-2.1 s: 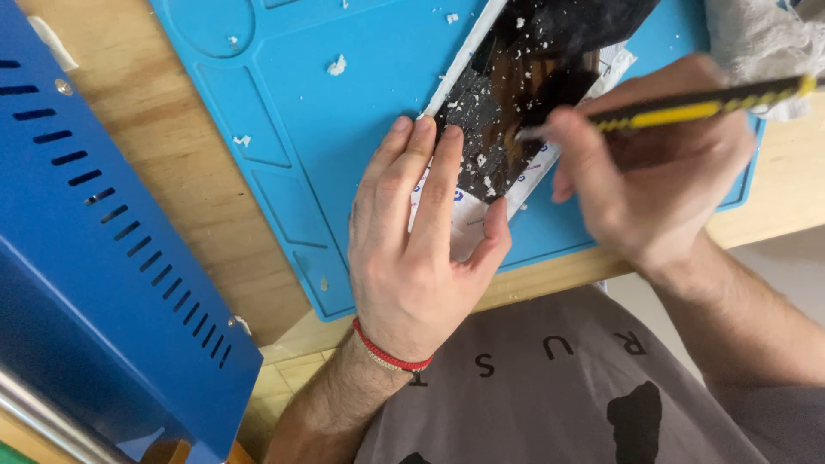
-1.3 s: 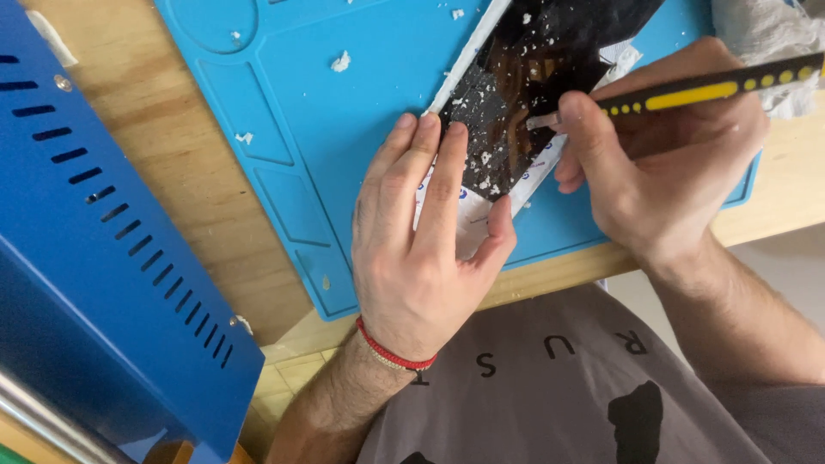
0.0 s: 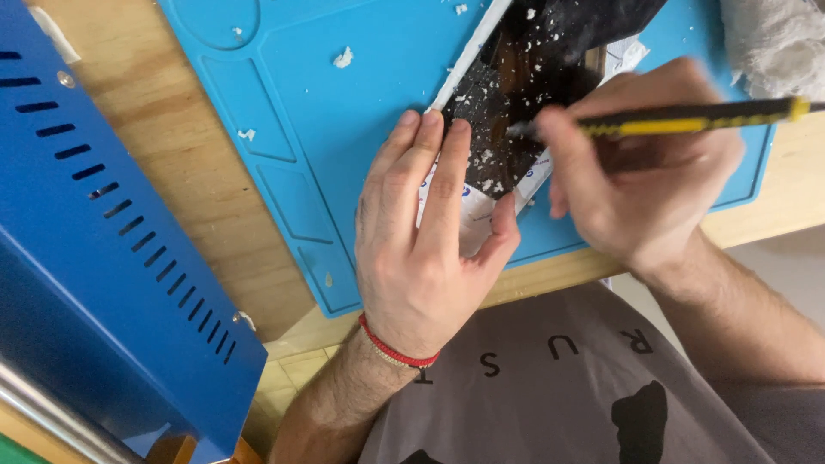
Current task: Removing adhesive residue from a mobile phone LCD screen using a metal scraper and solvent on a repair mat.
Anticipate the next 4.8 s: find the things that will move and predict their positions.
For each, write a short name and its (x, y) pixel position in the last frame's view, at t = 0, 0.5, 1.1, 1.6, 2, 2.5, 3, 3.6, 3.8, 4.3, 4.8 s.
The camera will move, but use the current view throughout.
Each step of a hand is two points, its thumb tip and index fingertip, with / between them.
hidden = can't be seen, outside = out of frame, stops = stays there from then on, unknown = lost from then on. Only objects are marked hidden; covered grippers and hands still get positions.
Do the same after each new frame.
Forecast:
black phone LCD screen: (549, 59) (549, 61) (549, 62) (549, 60) (562, 30) (575, 31) (569, 42) (555, 43) stops
black and yellow metal scraper: (683, 121) (623, 162) (680, 125) (642, 154) (683, 127) (647, 157) (628, 159) (700, 53) (722, 34) (693, 63) (627, 85)
left hand: (503, 184)/(462, 131) (500, 185)/(462, 130) (503, 185)/(463, 130) (503, 183)/(465, 127) (503, 189)/(463, 126) (499, 188)/(466, 125) (495, 194)/(439, 110) (504, 181)/(419, 114) stops
right hand: (539, 104)/(563, 122) (496, 158)/(512, 195) (542, 105)/(573, 120) (508, 157)/(535, 153) (542, 106)/(558, 168) (519, 160)/(528, 169) (498, 168)/(510, 187) (540, 69)/(569, 76) (558, 43)/(582, 67) (537, 71)/(559, 78) (483, 119)/(495, 116)

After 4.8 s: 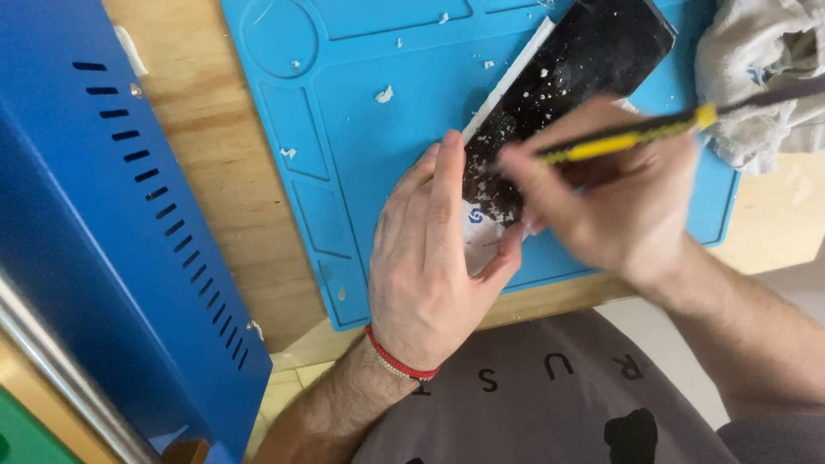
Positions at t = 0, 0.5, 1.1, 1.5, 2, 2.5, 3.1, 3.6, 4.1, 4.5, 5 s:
black phone LCD screen: (565, 101) (562, 100) (562, 104) (566, 101) (565, 101) (558, 102) (562, 106) (562, 109) (563, 106) (627, 66) (656, 54)
black and yellow metal scraper: (625, 139) (623, 135) (674, 87) (634, 99) (673, 55) (660, 75) (612, 119) (652, 87) (692, 68) (729, 126) outside
white printed packet: (485, 226) (481, 224) (480, 224) (482, 225) (482, 225) (479, 223) (483, 226) (484, 225) (485, 223) (498, 170) (533, 149)
left hand: (513, 210)/(452, 148) (514, 211)/(449, 147) (519, 211)/(448, 147) (518, 214)/(446, 147) (518, 212)/(449, 149) (519, 221)/(431, 156) (517, 216)/(446, 150) (515, 213)/(456, 164) (515, 211)/(455, 162) (505, 211)/(465, 204) (577, 159)/(594, 39)
right hand: (503, 156)/(512, 154) (504, 139)/(521, 160) (535, 91)/(551, 117) (499, 118)/(521, 128) (531, 50)/(544, 89) (519, 75)/(543, 97) (482, 137)/(505, 143) (515, 90)/(538, 112) (554, 64)/(558, 96) (574, 125)/(594, 157) (780, 153)/(795, 102)

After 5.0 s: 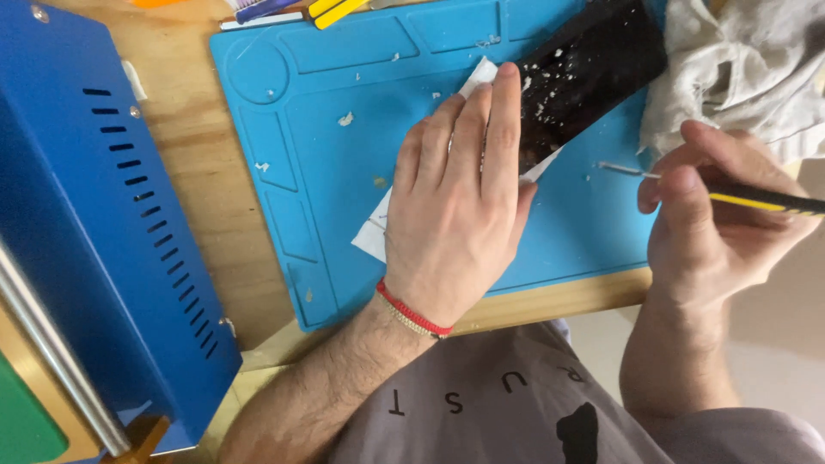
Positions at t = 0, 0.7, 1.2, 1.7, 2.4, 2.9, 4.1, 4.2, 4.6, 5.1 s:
black phone LCD screen: (570, 88) (550, 181) (417, 212) (449, 141) (361, 147) (338, 158) (367, 206) (402, 228) (523, 153) outside
black and yellow metal scraper: (761, 201) (712, 231) (699, 109) (562, 291) (657, 272) (517, 356) (711, 176) (689, 276) (641, 231) outside
white printed packet: (451, 174) (451, 174) (451, 174) (451, 174) (451, 174) (451, 174) (451, 174) (451, 174) (461, 212) (482, 222)
small white rag: (693, 77) (693, 77) (638, 79) (456, 275) (551, 201) (468, 247) (655, 52) stops
left hand: (522, 178)/(506, 75) (571, 300)/(479, 204) (283, 197)/(447, 111) (348, 128)/(528, 61) (240, 151)/(449, 91) (306, 235)/(210, 224) (251, 272)/(315, 103) (305, 323)/(336, 128) (525, 339)/(466, 219) (331, 310)/(361, 282)
right hand: (681, 173)/(695, 129) (588, 167)/(668, 205) (607, 82)/(719, 91) (494, 277)/(543, 284) (547, 240)/(622, 267) (489, 330)/(529, 364) (627, 168)/(734, 136) (582, 359)/(668, 228) (549, 260)/(604, 219) (783, 160)/outside

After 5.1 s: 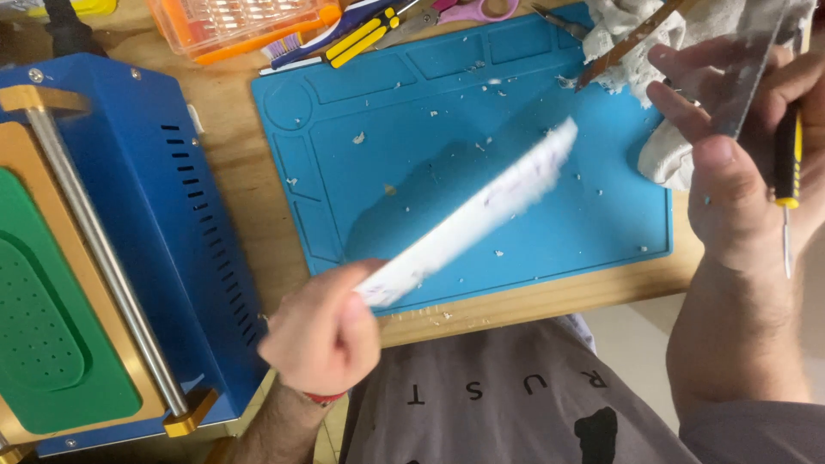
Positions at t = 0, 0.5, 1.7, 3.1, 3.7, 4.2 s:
black phone LCD screen: (750, 64) (657, 96) (429, 238) (449, 224) stops
black and yellow metal scraper: (788, 155) (731, 178) (495, 239) (579, 195) (569, 207) (581, 194)
white printed packet: (470, 217) (436, 219) (429, 199) stops
left hand: (342, 291)/(368, 270) (486, 271)/(486, 225) (426, 278)/(358, 204) (476, 240)/(426, 190) (479, 236)/(420, 194) (476, 237)/(421, 195)
right hand: (715, 143)/(761, 121) (644, 184)/(710, 153) (469, 252)/(494, 240) (496, 201)/(523, 195) (487, 217)/(513, 208) (494, 201)/(521, 198)

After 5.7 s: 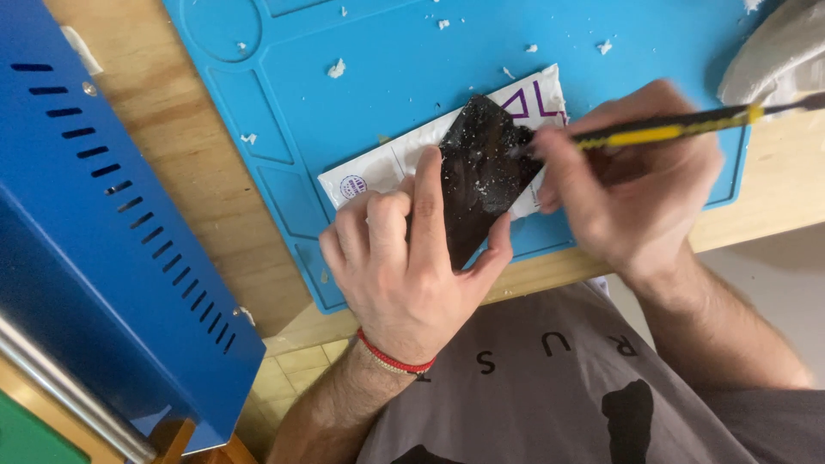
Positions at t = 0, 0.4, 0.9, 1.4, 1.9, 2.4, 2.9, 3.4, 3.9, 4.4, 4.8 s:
black and yellow metal scraper: (668, 129) (651, 153) (683, 123) (662, 159) (618, 195) (657, 168) (683, 147) (655, 179) (619, 207) (630, 211) (654, 206)
right hand: (538, 124)/(572, 130) (531, 160)/(555, 154) (557, 119)/(583, 138) (540, 155)/(570, 150) (505, 191)/(513, 213) (541, 163)/(557, 156) (559, 138)/(592, 144) (541, 173)/(564, 168) (511, 203)/(528, 209) (521, 207)/(552, 210) (535, 197)/(561, 196)

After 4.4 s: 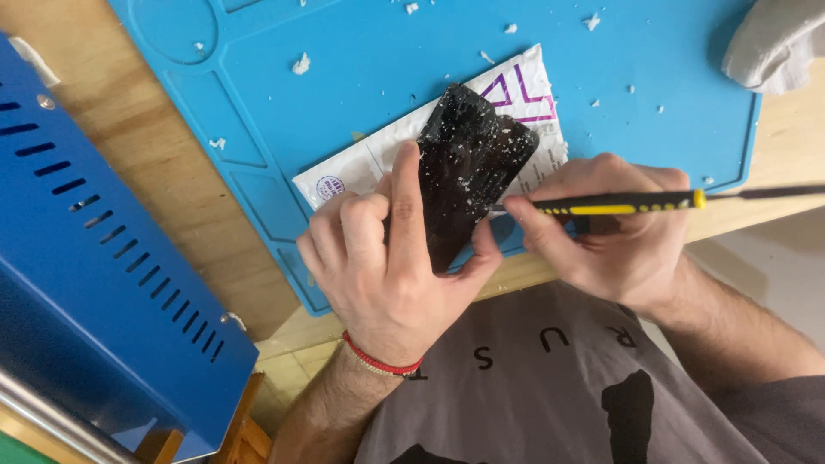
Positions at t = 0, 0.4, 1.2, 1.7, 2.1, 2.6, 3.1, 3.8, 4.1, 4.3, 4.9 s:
black and yellow metal scraper: (624, 204) (650, 198) (647, 209) (613, 197) (614, 167) (580, 150) (623, 109) (585, 130) (594, 66) (576, 67) (542, 99)
left hand: (484, 213)/(407, 150) (485, 213)/(409, 150) (486, 214)/(411, 149) (487, 213)/(408, 149) (484, 214)/(408, 150) (475, 213)/(407, 150) (472, 214)/(404, 150) (470, 216)/(404, 151) (465, 215)/(401, 156) stops
right hand: (508, 203)/(541, 204) (523, 192)/(550, 189) (530, 194)/(577, 194) (500, 196)/(522, 190) (507, 181)/(524, 175) (467, 170)/(487, 161) (489, 113)/(521, 100) (468, 153)/(492, 151) (453, 90)/(491, 89) (439, 102)/(471, 96) (421, 133)/(452, 131)

